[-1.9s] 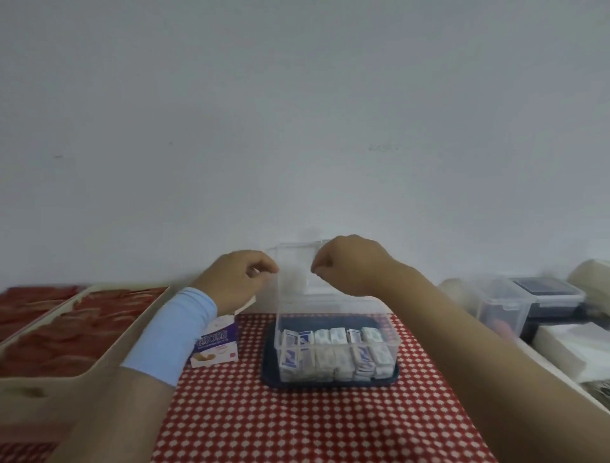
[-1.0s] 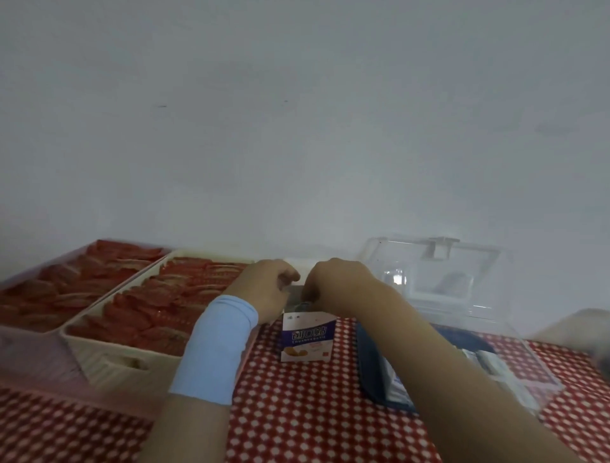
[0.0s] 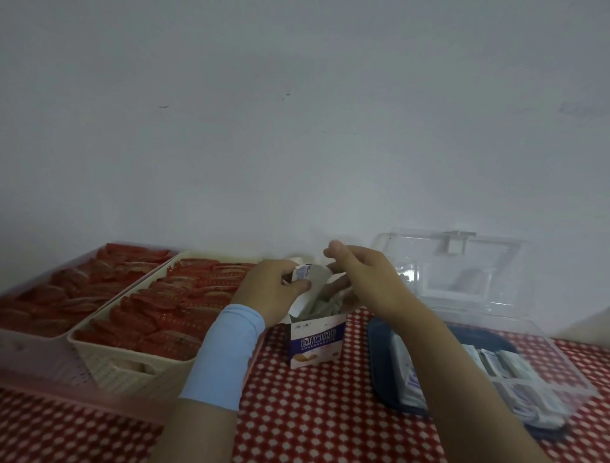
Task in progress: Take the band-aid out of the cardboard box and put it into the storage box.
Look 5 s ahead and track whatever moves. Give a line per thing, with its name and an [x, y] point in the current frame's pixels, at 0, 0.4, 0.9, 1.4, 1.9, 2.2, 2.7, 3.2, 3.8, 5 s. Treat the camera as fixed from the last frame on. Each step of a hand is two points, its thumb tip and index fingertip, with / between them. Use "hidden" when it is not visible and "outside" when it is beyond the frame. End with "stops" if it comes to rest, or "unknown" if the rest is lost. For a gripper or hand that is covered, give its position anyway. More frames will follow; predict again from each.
stack of white wrapped band-aids: [310, 288] [312, 282] [311, 274] [314, 270] [313, 264] [312, 265] [321, 273] [389, 306] [491, 292] [456, 377]
left hand: [308, 281]/[298, 293] [306, 273]/[309, 282] [315, 271]/[305, 254] [314, 251]/[317, 259] [316, 253]/[328, 256] [319, 252]/[326, 255] [329, 260]/[339, 261] [394, 299]/[410, 296] [505, 293]/[507, 297] [438, 385]/[420, 377]
right hand: [330, 244]/[320, 255] [322, 276]/[325, 252] [318, 260]/[312, 262] [321, 248]/[307, 249] [318, 253]/[327, 230] [297, 318]/[318, 281] [305, 320]/[332, 291] [410, 272]/[399, 277] [507, 275]/[496, 282] [458, 347]/[463, 355]

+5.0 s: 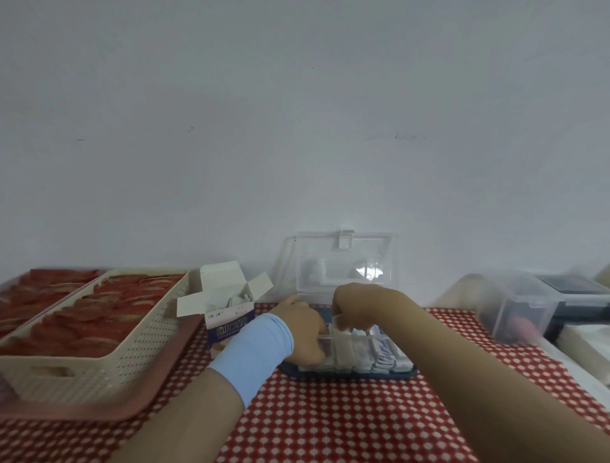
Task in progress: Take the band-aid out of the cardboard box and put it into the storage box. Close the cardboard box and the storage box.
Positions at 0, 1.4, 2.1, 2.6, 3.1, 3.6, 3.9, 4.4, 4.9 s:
purple and white cardboard band-aid box: [230, 323] [226, 326] [243, 320] [305, 368] [319, 328] [274, 338] [232, 361] [218, 429] [233, 417]
stack of blue and white wrapped band-aids: hidden hidden hidden hidden [319, 377] [345, 432] stops
left hand: [323, 350]/[315, 348] [220, 325]/[205, 284] [226, 339]/[238, 275] [279, 357]/[346, 318] [299, 334]/[365, 312] [246, 369]/[255, 284] [217, 397]/[161, 280] [202, 386]/[148, 322] [223, 375]/[192, 325]
right hand: [345, 321]/[349, 327] [248, 310]/[244, 308] [280, 322]/[270, 274] [346, 384]/[319, 340] [360, 381]/[341, 332] [320, 332]/[332, 292] [281, 350]/[290, 340] [245, 369]/[249, 343] [248, 378]/[264, 323]

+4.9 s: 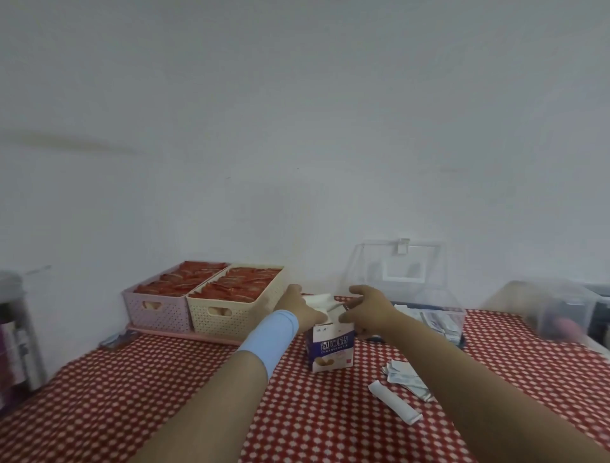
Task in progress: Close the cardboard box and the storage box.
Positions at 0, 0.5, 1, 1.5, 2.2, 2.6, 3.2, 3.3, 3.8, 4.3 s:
purple and white cardboard band-aid box: [331, 343] [332, 342] [333, 341] [335, 341] [334, 345] [330, 349] [323, 317] [319, 311] [328, 314] [328, 314]
left hand: [325, 316]/[301, 289] [317, 317]/[307, 287] [317, 315]/[321, 306] [320, 311]/[323, 307] [320, 321]/[323, 315] [329, 317]/[322, 324] [323, 306]/[318, 292] [316, 300]/[313, 287] [352, 302]/[355, 293] [408, 381]/[406, 366]
right hand: [340, 320]/[347, 292] [347, 320]/[342, 305] [349, 312]/[340, 310] [347, 312]/[342, 304] [324, 317]/[328, 318] [334, 332]/[336, 343] [336, 310]/[339, 292] [330, 305]/[331, 288] [378, 325]/[369, 326] [414, 385]/[415, 376]

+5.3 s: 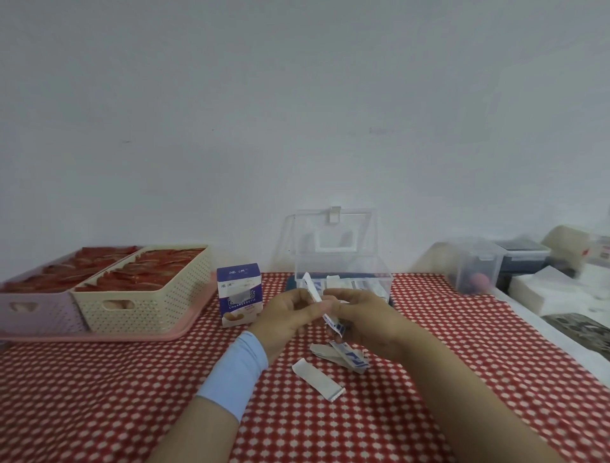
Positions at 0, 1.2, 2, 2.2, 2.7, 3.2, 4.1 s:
stack of blue and white wrapped band-aids: [322, 305] [323, 310] [325, 313] [322, 316] [323, 250] [355, 248] [348, 291]
left hand: [333, 301]/[326, 305] [324, 306]/[328, 307] [322, 300]/[335, 305] [322, 299]/[335, 300] [326, 238]/[337, 245] [327, 231]/[335, 236] [343, 286]/[342, 291]
right hand: [320, 304]/[317, 296] [319, 306]/[328, 312] [305, 350]/[327, 319] [317, 304]/[322, 308] [331, 234]/[328, 240] [361, 234]/[360, 241] [342, 277]/[350, 282]

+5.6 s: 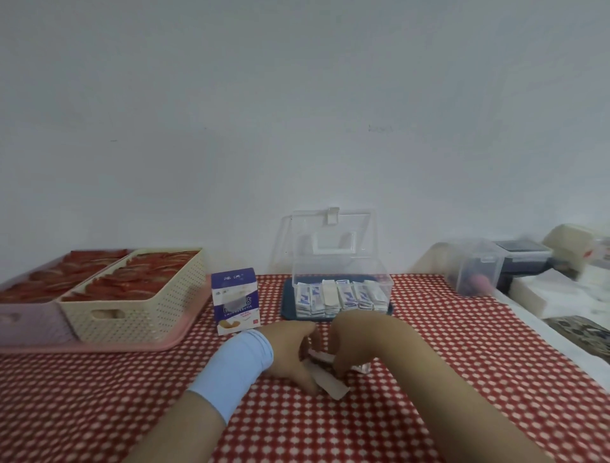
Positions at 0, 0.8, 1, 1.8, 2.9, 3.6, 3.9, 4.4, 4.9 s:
stack of blue and white wrapped band-aids: [332, 365] [313, 330] [316, 318] [294, 320] [313, 332] [365, 267] [362, 287] [365, 303] [365, 300]
left hand: [319, 390]/[319, 347] [314, 327]/[310, 332] [308, 322]/[308, 308] [296, 302]/[302, 302] [316, 319]/[330, 319] [350, 264]/[342, 272] [348, 281]/[331, 287] [363, 292]/[352, 296] [366, 292]/[365, 294]
right hand: [333, 369]/[339, 352] [319, 338]/[328, 349] [314, 323]/[311, 335] [286, 362]/[299, 321] [320, 311]/[316, 318] [363, 256]/[363, 257] [358, 277]/[358, 276] [358, 280]/[360, 281] [358, 274]/[353, 278]

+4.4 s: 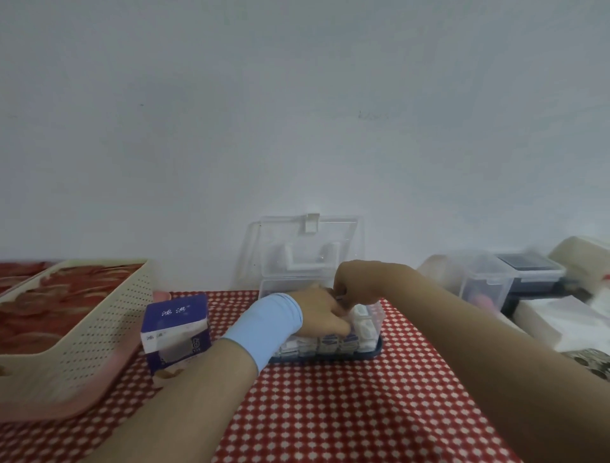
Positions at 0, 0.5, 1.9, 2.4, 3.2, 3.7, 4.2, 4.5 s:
purple and white cardboard band-aid box: [176, 338] [176, 338] [176, 338] [176, 338] [176, 338] [176, 338] [185, 340] [185, 320]
clear plastic storage box with hinged lid: [313, 282] [313, 282] [319, 291] [319, 314] [309, 317] [305, 320] [318, 317] [318, 317]
left hand: [347, 327]/[333, 334] [350, 329]/[349, 325] [290, 270]/[287, 236] [294, 309]/[299, 281] [294, 315]/[301, 286] [297, 316]/[301, 280] [182, 342]/[164, 299] [171, 316]/[166, 285]
right hand: [340, 304]/[343, 305] [341, 297]/[334, 302] [375, 263]/[357, 250] [348, 316]/[335, 279] [309, 320]/[307, 287] [308, 321]/[309, 281] [192, 315]/[195, 297] [201, 297]/[208, 287]

